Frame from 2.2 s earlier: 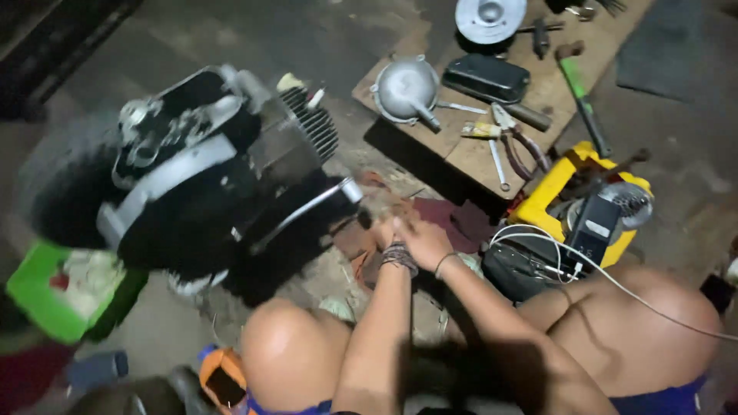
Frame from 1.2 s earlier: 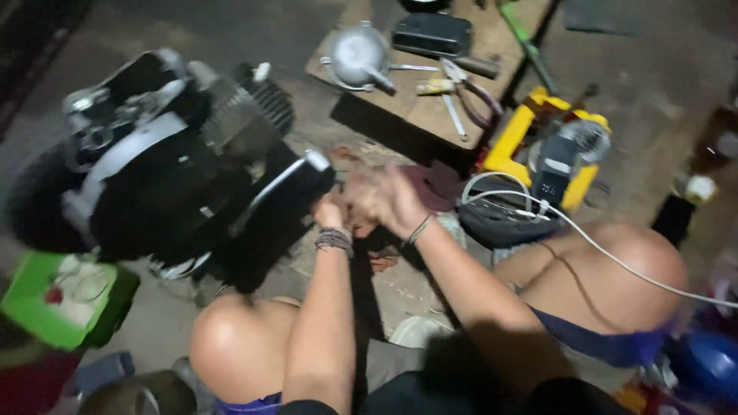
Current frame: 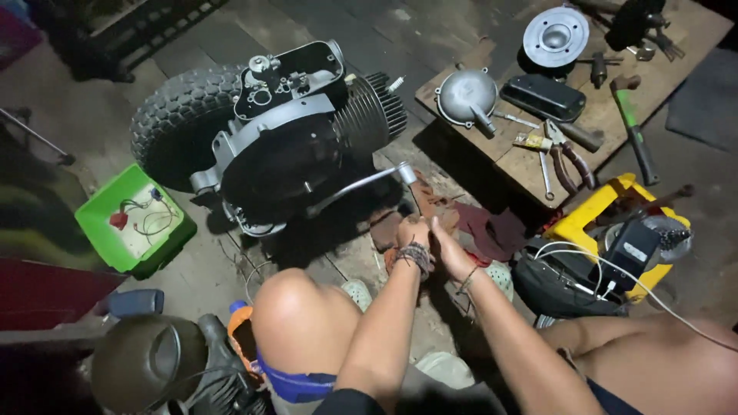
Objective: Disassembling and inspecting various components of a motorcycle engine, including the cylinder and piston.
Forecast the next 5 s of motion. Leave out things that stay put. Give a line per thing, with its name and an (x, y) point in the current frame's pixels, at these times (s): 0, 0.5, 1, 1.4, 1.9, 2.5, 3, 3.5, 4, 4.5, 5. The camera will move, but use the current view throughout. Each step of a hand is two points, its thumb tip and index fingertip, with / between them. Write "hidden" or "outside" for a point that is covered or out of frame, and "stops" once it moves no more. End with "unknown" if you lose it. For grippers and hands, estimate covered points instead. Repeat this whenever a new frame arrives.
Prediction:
scooter engine with wheel: (277, 144) (277, 144) (277, 144) (264, 148) (267, 149) (262, 143) (266, 143) (261, 138) (272, 144) (262, 133) (271, 129)
orange patterned rag: (424, 217) (424, 220) (414, 215) (393, 226) (398, 229) (407, 238) (398, 236) (411, 225) (390, 205) (377, 201) (376, 189)
left hand: (417, 213)/(413, 217) (419, 227)/(413, 227) (402, 190)/(394, 179) (385, 183)/(375, 187) (384, 191)/(373, 186) (381, 190)/(371, 181) (381, 196)/(371, 186) (391, 189)/(374, 171) (185, 108)/(212, 112) (187, 135)/(215, 151) (209, 136)/(234, 148)
right hand: (444, 214)/(426, 223) (423, 260)/(420, 243) (421, 184)/(430, 175) (398, 177)/(411, 175) (390, 173)/(407, 166) (428, 165)/(426, 176) (395, 170)/(400, 163) (448, 164)/(459, 180) (413, 154)/(417, 156) (411, 142)/(399, 155) (415, 99)/(400, 119)

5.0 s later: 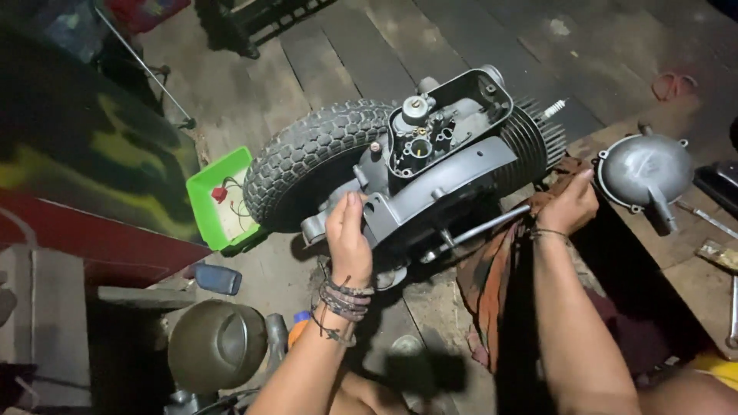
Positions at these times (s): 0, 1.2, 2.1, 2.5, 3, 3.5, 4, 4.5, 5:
scooter engine with wheel: (409, 179) (428, 202) (446, 178) (470, 191) (428, 175) stops
orange patterned rag: (502, 259) (560, 109) (542, 49) (639, 142) (565, 271) (466, 360) (477, 319) (469, 319) (462, 317)
left hand: (351, 196)/(373, 211) (264, 220)/(279, 238) (272, 230)/(298, 248) (290, 240)/(285, 231) (258, 258)/(274, 241) (397, 296)/(394, 291) (422, 246)/(417, 240) (392, 274)/(385, 274) (385, 268)/(395, 252)
right hand: (594, 170)/(560, 184) (591, 109)/(580, 84) (577, 61)/(555, 50) (703, 120)/(670, 139) (624, 218)/(612, 207) (556, 398)/(531, 334) (537, 371)/(527, 328) (528, 364)/(524, 323) (516, 358)/(516, 321)

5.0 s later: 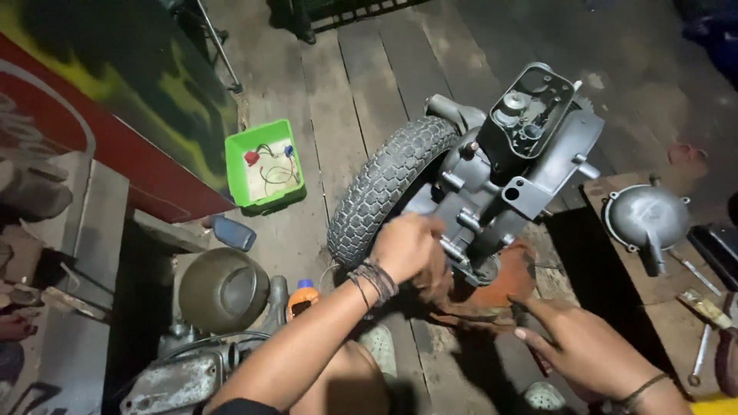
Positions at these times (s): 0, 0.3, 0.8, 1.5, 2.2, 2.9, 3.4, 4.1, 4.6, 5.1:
orange patterned rag: (484, 294) (486, 280) (475, 278) (482, 293) (480, 291) (500, 279) (497, 269) (496, 269) (485, 266) (484, 294)
left hand: (431, 240)/(438, 231) (464, 227)/(471, 220) (450, 238)/(460, 220) (436, 256)/(448, 227) (407, 256)/(420, 225) (406, 236)/(416, 216) (412, 235)/(419, 214) (435, 251)/(437, 226) (425, 250)/(429, 228) (398, 211)/(342, 159)
right hand: (522, 335)/(525, 309) (507, 326)/(508, 302) (499, 315)/(507, 299) (492, 320)/(492, 313) (504, 305)/(494, 272) (442, 294)/(444, 301) (440, 278)/(443, 275) (450, 292)/(449, 283) (469, 279)/(463, 267) (519, 255)/(516, 247)

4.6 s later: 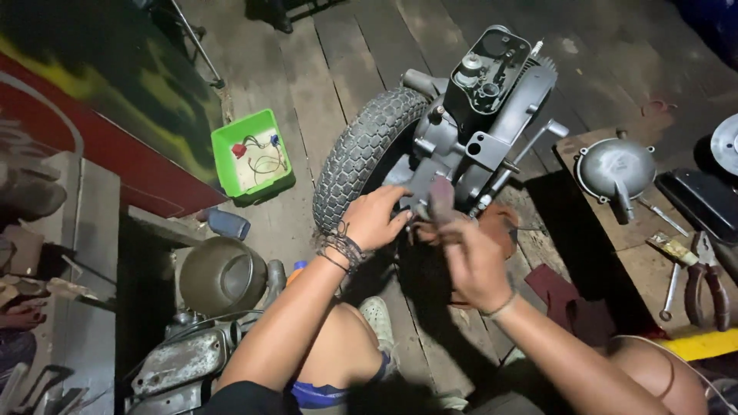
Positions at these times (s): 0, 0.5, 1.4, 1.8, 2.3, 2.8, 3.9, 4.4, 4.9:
orange patterned rag: (461, 225) (464, 253) (458, 251) (464, 248) (457, 247) (470, 247) (461, 242) (468, 250) (449, 251)
left hand: (404, 215)/(407, 195) (377, 181)/(317, 134) (388, 131)/(361, 93) (383, 142)/(342, 104) (422, 215)/(464, 206) (435, 230)/(477, 249) (267, 177)/(297, 173) (271, 182)/(299, 179) (298, 182)/(329, 181)
right hand: (447, 239)/(441, 228) (494, 213)/(492, 206) (473, 214)/(481, 189) (480, 206)/(485, 187) (464, 276)/(449, 241) (489, 233)/(469, 236) (374, 241)/(371, 227) (364, 249)/(364, 214) (407, 267)/(418, 249)

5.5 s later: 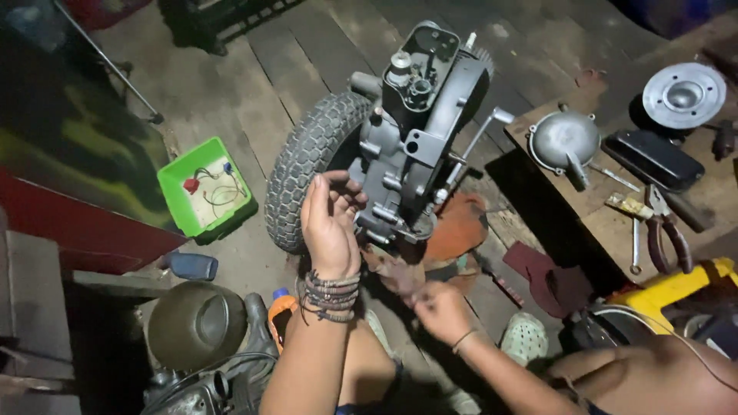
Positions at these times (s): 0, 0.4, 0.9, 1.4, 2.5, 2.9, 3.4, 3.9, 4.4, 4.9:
scooter engine with wheel: (383, 144) (383, 144) (373, 136) (371, 143) (361, 148) stops
orange patterned rag: (432, 248) (450, 232) (430, 232) (426, 232) (535, 208) (485, 255) (521, 225) (518, 234) (538, 218) (542, 232)
left hand: (316, 179)/(343, 176) (425, 141)/(402, 113) (419, 123)/(405, 88) (419, 125)/(407, 91) (494, 203)/(501, 194) (477, 211)/(483, 198) (480, 229)/(483, 222) (507, 273)/(497, 278) (538, 199)/(551, 189) (613, 254)/(630, 217)
right hand: (422, 300)/(423, 298) (498, 204)/(504, 193) (453, 149)/(461, 144) (449, 162)/(460, 165) (593, 172)/(578, 169) (495, 293)/(478, 279) (520, 228)/(504, 226) (518, 222)/(503, 228) (505, 210)/(489, 222) (543, 230)/(522, 244)

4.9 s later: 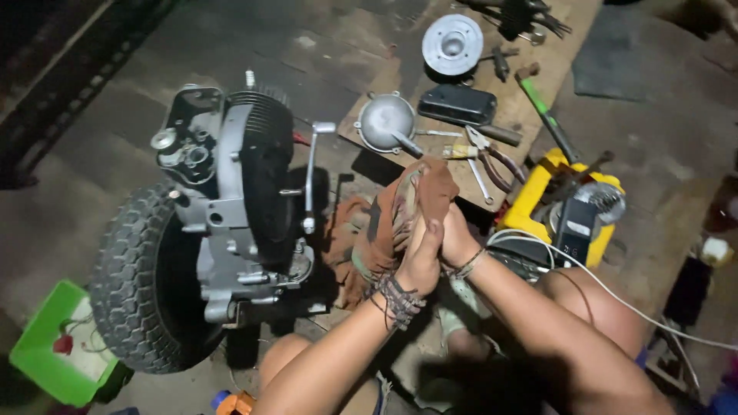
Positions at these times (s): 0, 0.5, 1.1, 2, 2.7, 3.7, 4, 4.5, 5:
orange patterned rag: (392, 225) (402, 260) (426, 278) (403, 253) (406, 240) (437, 250) (439, 249) (442, 253) (428, 256)
black power bank with white cable: (574, 228) (574, 228) (574, 228) (574, 228) (596, 215) (595, 221) (623, 255) (609, 325) (593, 334)
left hand: (435, 226)/(438, 182) (461, 252)/(462, 226) (540, 322)/(508, 244) (412, 196)/(440, 186) (547, 158)/(541, 157) (582, 221)/(568, 222) (589, 228)/(581, 231) (583, 256)/(574, 260) (550, 262)/(540, 266)
right hand: (401, 216)/(393, 235) (450, 253)/(438, 275) (478, 226)/(468, 245) (443, 231)/(454, 190) (556, 224)/(571, 229) (584, 240)/(621, 232) (608, 269)/(652, 268) (595, 345)/(644, 343) (624, 345)/(615, 360)

